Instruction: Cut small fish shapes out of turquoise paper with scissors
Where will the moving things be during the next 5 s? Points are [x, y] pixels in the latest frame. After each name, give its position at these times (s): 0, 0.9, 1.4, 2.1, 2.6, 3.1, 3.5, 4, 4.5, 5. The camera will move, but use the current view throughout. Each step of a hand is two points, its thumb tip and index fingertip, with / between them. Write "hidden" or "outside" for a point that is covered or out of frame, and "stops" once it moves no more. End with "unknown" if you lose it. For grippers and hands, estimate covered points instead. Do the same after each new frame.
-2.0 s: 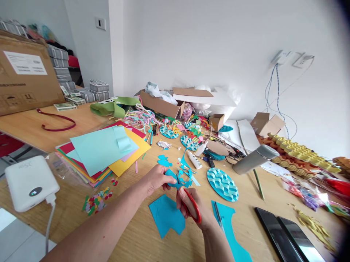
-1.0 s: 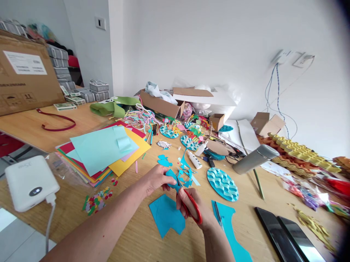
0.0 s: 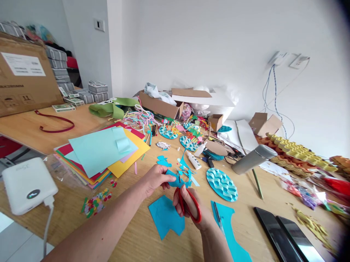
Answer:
small turquoise paper fish piece: [174, 179] [176, 182] [176, 184] [176, 188] stops
left hand: [178, 179]/[174, 179] [181, 179]/[175, 179] [181, 180]/[175, 181] [181, 184]/[176, 185] stops

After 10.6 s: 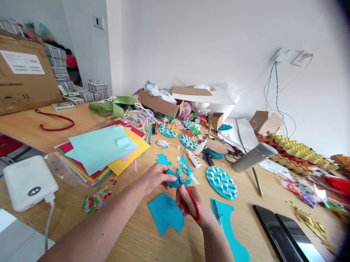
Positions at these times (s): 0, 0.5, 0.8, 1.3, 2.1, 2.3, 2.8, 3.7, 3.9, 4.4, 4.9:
small turquoise paper fish piece: [173, 180] [172, 179] [172, 179] [172, 178] [172, 177] [172, 177] [172, 176] [172, 175] [171, 175] [170, 172] [172, 176]
left hand: [179, 179]/[175, 180] [177, 179]/[174, 180] [177, 179]/[174, 180] [177, 178]/[174, 180] [177, 178]/[173, 179] [177, 177]/[174, 178] [177, 176]/[173, 176] [178, 176]/[173, 176] [177, 176]/[174, 176] [177, 173]/[172, 173] [175, 178]/[172, 180]

